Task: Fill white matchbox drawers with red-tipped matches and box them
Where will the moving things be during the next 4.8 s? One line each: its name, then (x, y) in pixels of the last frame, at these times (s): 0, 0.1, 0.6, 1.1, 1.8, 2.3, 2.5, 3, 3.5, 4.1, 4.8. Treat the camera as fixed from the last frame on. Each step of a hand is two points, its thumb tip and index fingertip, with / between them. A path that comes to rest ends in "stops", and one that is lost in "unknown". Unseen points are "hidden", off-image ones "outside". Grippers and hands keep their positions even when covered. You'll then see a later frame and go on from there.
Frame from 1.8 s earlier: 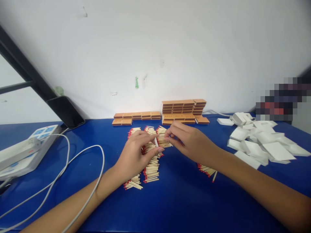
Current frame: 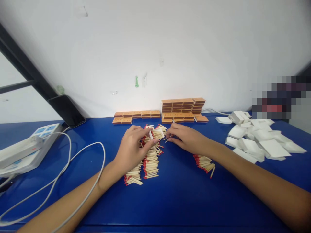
white matchbox drawer: (156, 134) (156, 135) (156, 135) (156, 134) (156, 134) (157, 135) (156, 134) (161, 138) (159, 134) stops
left hand: (158, 140)/(156, 130) (158, 140)/(156, 130) (158, 140)/(156, 130) (157, 140)/(155, 129) (159, 141)/(156, 129) (159, 141)/(156, 130) (158, 141)/(156, 130) (163, 146)/(161, 134) (158, 139)/(157, 131) stops
right hand: (170, 138)/(168, 140) (170, 138)/(169, 141) (175, 135)/(174, 137) (174, 132)/(168, 130) (170, 137)/(170, 139) (174, 140)/(177, 143) (174, 138)/(177, 141) (168, 136)/(170, 141) (168, 132)/(167, 134) (166, 138)/(167, 140) (178, 144)/(177, 147)

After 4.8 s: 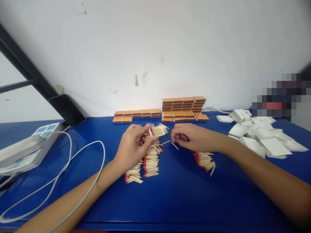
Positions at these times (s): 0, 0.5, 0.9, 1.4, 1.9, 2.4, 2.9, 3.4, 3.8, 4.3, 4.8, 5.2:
white matchbox drawer: (156, 131) (157, 132) (157, 133) (160, 137) (152, 128) (152, 128) (152, 128) (155, 132) (153, 129) (151, 126) (153, 129) (154, 129)
small bunch of red-tipped matches: (166, 142) (167, 148) (167, 145) (163, 135) hidden hidden hidden hidden hidden hidden hidden hidden
left hand: (157, 137)/(155, 128) (157, 138)/(156, 127) (158, 139)/(156, 128) (161, 144)/(159, 133) (153, 133)/(150, 126) (153, 133)/(151, 126) (153, 133)/(151, 126) (156, 137)/(154, 128) (153, 134)/(152, 126) (151, 132)/(149, 125) (153, 134)/(151, 125) (154, 134)/(152, 127)
right hand: (178, 142)/(176, 146) (174, 145)/(175, 148) (172, 142)/(174, 145) (170, 133)/(173, 137) (170, 125)/(170, 128) (164, 124)/(165, 127) (162, 126)/(164, 128) (163, 127)/(163, 129) (165, 122)/(165, 125) (166, 128)/(166, 130) (175, 131)/(176, 134) (174, 133)/(175, 135)

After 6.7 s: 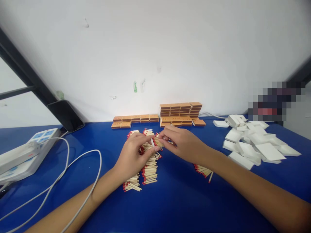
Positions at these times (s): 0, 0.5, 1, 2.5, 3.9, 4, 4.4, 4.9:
red-tipped match: hidden (171, 140) (170, 140) (159, 137) hidden hidden hidden hidden
red-tipped match: hidden hidden hidden hidden (169, 143) (168, 141) (158, 140) hidden
left hand: (160, 148)/(159, 139) (155, 142)/(153, 135) (155, 142)/(153, 136) (158, 146)/(157, 137) (155, 143)/(154, 136) (155, 144)/(154, 135) (160, 147)/(157, 138) (154, 141)/(152, 136)
right hand: (162, 139)/(162, 142) (172, 135)/(173, 138) (176, 140)/(177, 141) (165, 135)/(166, 137) (174, 141)/(175, 144) (174, 139)/(176, 142) (163, 140)/(164, 143) (166, 144)/(169, 145)

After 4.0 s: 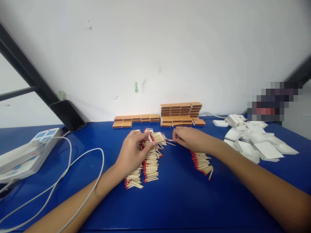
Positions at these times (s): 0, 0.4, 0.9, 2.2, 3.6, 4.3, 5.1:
white matchbox drawer: (156, 137) (158, 140) (154, 136) (155, 137) (156, 138) (161, 142) (160, 140)
red-tipped match: (169, 140) (159, 139) hidden hidden hidden hidden hidden
red-tipped match: hidden hidden hidden (162, 146) (168, 139) (161, 137) hidden
left hand: (157, 142)/(155, 134) (161, 145)/(159, 137) (155, 140)/(153, 135) (155, 141)/(154, 135) (158, 143)/(155, 134) (162, 147)/(161, 138) (160, 144)/(158, 137)
right hand: (175, 138)/(177, 141) (164, 139)/(165, 142) (167, 142)/(170, 144) (165, 146)/(169, 148) (172, 139)/(175, 142) (166, 137)/(166, 140) (185, 117)/(188, 120)

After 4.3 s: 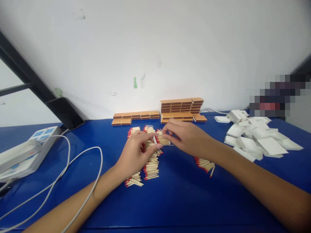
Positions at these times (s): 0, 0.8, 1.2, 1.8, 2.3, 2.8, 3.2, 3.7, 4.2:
white matchbox drawer: (161, 139) (160, 137) (158, 136) (156, 133) (154, 130) (156, 132) (155, 143) hidden hidden
orange matchbox sleeve: (200, 117) (200, 119) (200, 119) (190, 118) (170, 130) (170, 130) (162, 141) (163, 140) (138, 120)
left hand: (162, 145)/(161, 136) (159, 142)/(158, 134) (157, 140)/(156, 133) (155, 137)/(154, 130) (152, 135)/(150, 126) (156, 137)/(156, 131) (166, 154)/(161, 131) (167, 152)/(160, 130) (136, 122)/(136, 118)
right hand: (166, 134)/(166, 137) (185, 113)/(188, 116) (199, 124)/(204, 120) (186, 114)/(187, 116) (164, 122)/(166, 128) (163, 121)/(166, 124) (161, 130)/(152, 135) (163, 128)/(154, 132) (175, 111)/(174, 109)

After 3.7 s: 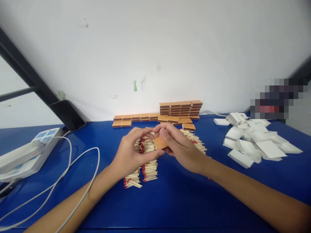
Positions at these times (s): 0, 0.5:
orange matchbox sleeve: (160, 142) (138, 122)
left hand: (165, 154)/(159, 132) (136, 124)/(136, 120)
right hand: (161, 131)/(153, 134) (174, 113)/(173, 112)

